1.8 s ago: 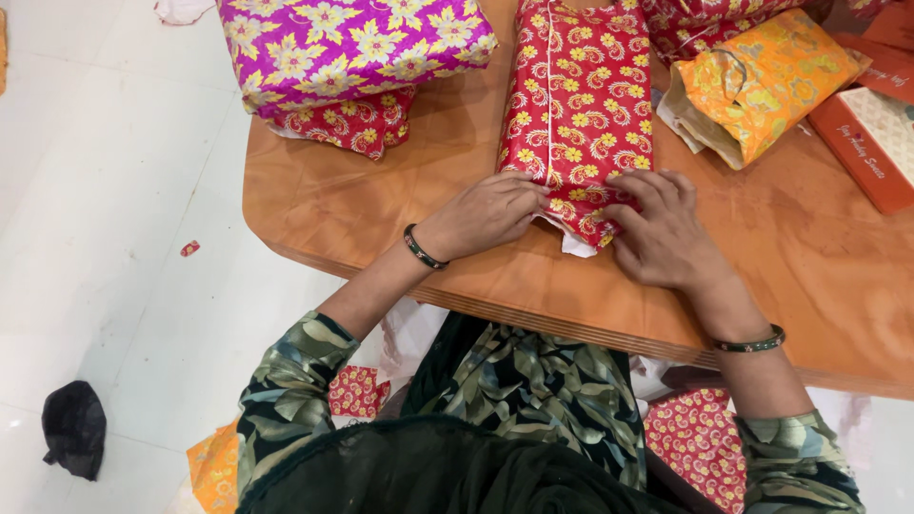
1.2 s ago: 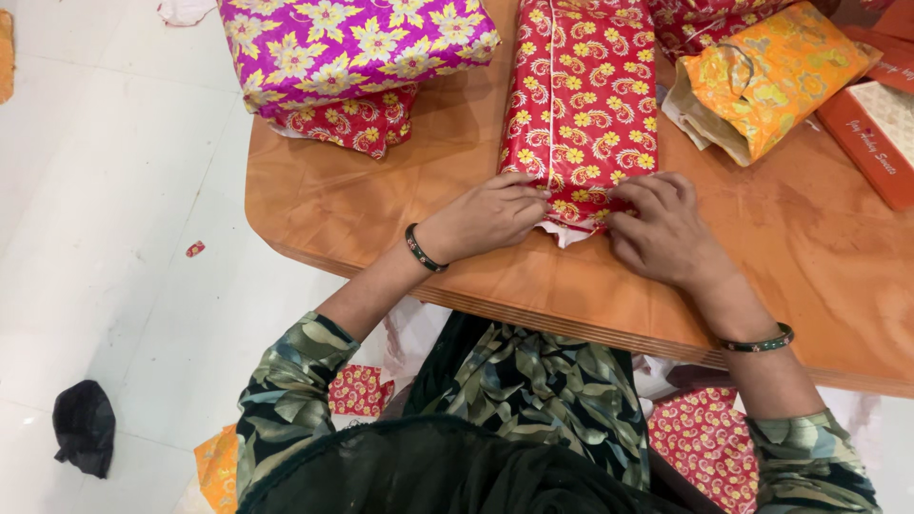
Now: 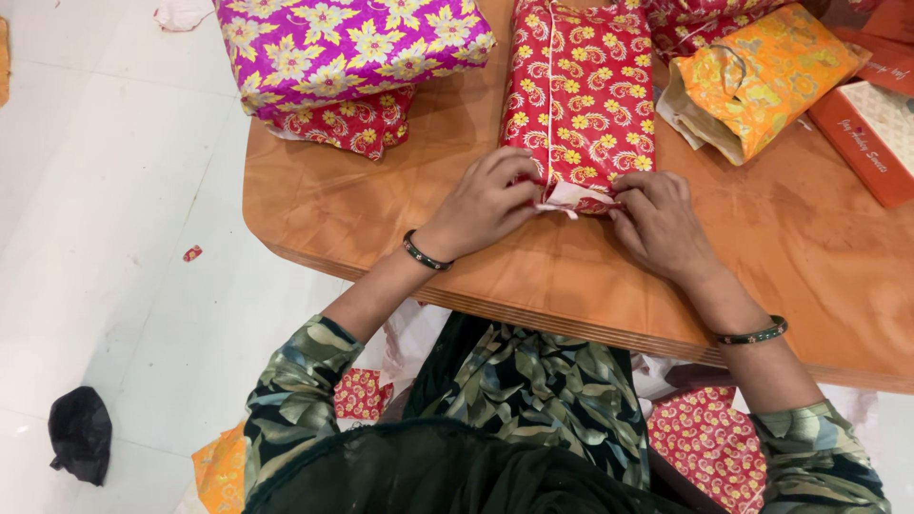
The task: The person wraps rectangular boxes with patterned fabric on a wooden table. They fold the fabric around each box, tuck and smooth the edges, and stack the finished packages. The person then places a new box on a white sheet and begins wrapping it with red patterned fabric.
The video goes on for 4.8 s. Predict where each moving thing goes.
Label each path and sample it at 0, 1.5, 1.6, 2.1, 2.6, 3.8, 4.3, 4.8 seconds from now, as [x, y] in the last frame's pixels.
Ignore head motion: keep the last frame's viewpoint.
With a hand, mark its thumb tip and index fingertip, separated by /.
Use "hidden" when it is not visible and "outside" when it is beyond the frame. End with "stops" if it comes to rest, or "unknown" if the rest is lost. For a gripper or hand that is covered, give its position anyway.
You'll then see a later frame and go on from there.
left hand: [534, 211]/[530, 198] [540, 171]/[548, 173] [540, 171]/[548, 171] [561, 178]/[546, 171] [563, 175]/[549, 166] [546, 170]/[544, 153] [547, 171]/[506, 105] [553, 171]/[503, 97]
right hand: [613, 215]/[618, 202] [607, 191]/[624, 181] [606, 190]/[625, 180] [603, 182]/[624, 172] [602, 178]/[627, 166] [585, 199]/[582, 179] [589, 183]/[610, 152] [594, 182]/[658, 116]

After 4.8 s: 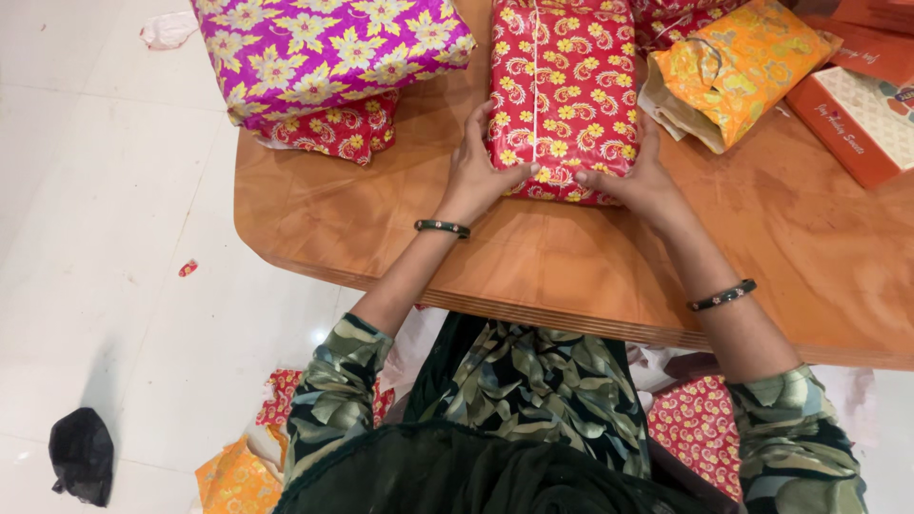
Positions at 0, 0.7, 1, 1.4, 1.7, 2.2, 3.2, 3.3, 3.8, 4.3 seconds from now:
box wrapped in red floral paper: [564, 94] [601, 98] [608, 95] [617, 89] [620, 72] [623, 66] [606, 80] [603, 85] [608, 79] [607, 75]
left hand: [539, 167]/[487, 98] [534, 211]/[465, 124] [532, 212]/[486, 133] [530, 213]/[484, 140] [535, 190]/[496, 113] [538, 181]/[500, 103] [543, 201]/[481, 105] [544, 204]/[476, 110] [538, 201]/[489, 120] [541, 197]/[483, 117]
right hand: [580, 176]/[640, 109] [575, 213]/[674, 133] [572, 214]/[669, 140] [577, 213]/[664, 149] [580, 191]/[663, 132] [583, 184]/[668, 128] [582, 207]/[666, 129] stops

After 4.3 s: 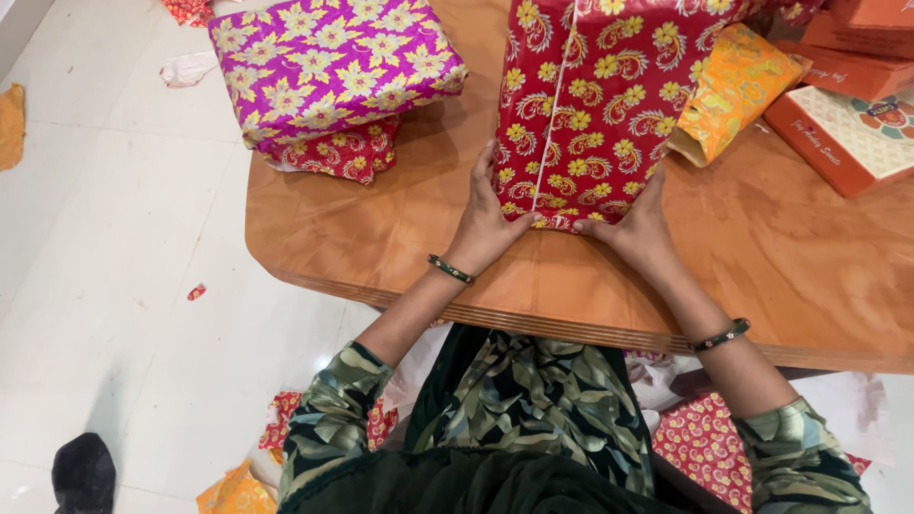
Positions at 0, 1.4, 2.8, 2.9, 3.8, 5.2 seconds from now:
box wrapped in red floral paper: [597, 103] [599, 112] [603, 121] [603, 119] [608, 119] [637, 104]
left hand: [540, 214]/[485, 141] [538, 218]/[498, 150] [544, 217]/[495, 145] [543, 220]/[491, 142] [542, 238]/[556, 225] [564, 203]/[487, 116]
right hand: [575, 223]/[651, 154] [570, 223]/[657, 160] [570, 222]/[662, 160] [571, 223]/[662, 161] [573, 224]/[662, 161] [589, 212]/[690, 156]

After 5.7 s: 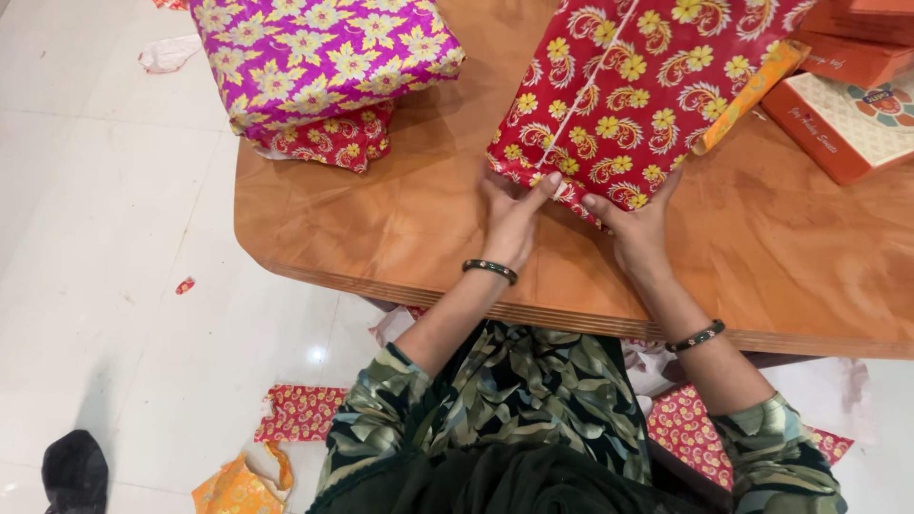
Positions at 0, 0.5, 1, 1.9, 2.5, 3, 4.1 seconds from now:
box wrapped in red floral paper: [628, 93] [612, 99] [590, 106] [617, 108] [607, 110] [625, 115] [625, 112]
left hand: [549, 179]/[495, 152] [502, 183]/[524, 161] [495, 194]/[515, 169] [543, 217]/[540, 202] [549, 223]/[486, 133] [548, 225]/[502, 140] [533, 216]/[502, 138]
right hand: [588, 199]/[664, 145] [569, 211]/[654, 156] [577, 213]/[637, 155] [596, 211]/[645, 149] [591, 228]/[646, 152] [592, 233]/[631, 165] [616, 204]/[731, 130]

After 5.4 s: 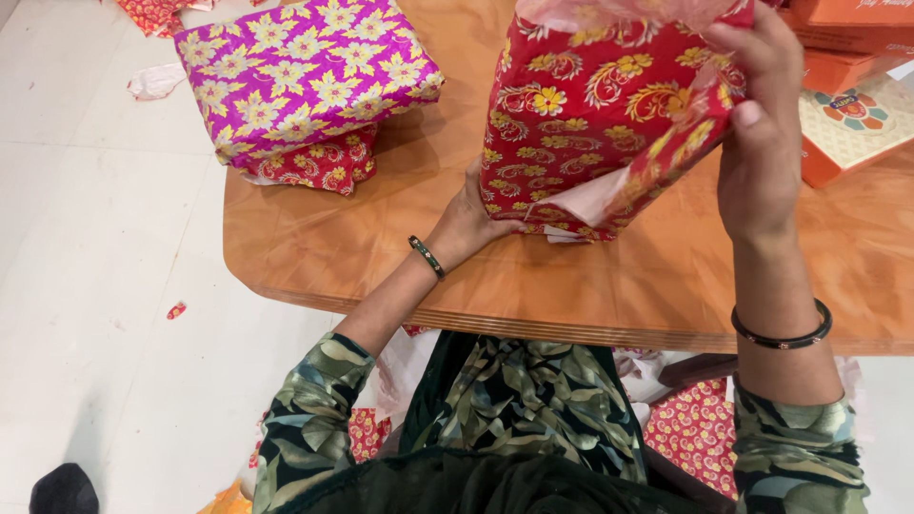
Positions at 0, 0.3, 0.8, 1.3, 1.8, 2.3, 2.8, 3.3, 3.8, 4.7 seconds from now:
right hand: [748, 117]/[725, 46] [770, 146]/[764, 64] [704, 85]/[763, 65] [692, 93]/[789, 57] [715, 153]/[768, 88] [763, 85]/[761, 37] [765, 45]/[783, 36] [767, 54]/[769, 59] [723, 135]/[797, 89] [764, 40]/[758, 6]

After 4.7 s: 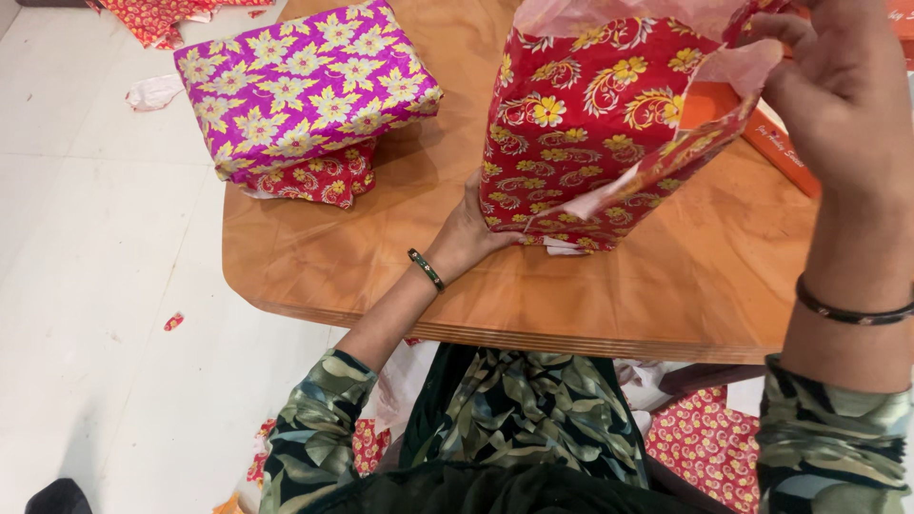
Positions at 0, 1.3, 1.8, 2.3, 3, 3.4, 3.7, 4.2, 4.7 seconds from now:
right hand: [760, 56]/[753, 23] [855, 1]/outside [766, 117]/[760, 66] [751, 65]/[805, 28] [732, 69]/[771, 51] [743, 67]/[773, 28] [739, 74]/[726, 28] [752, 121]/[730, 90] [720, 127]/[688, 81]

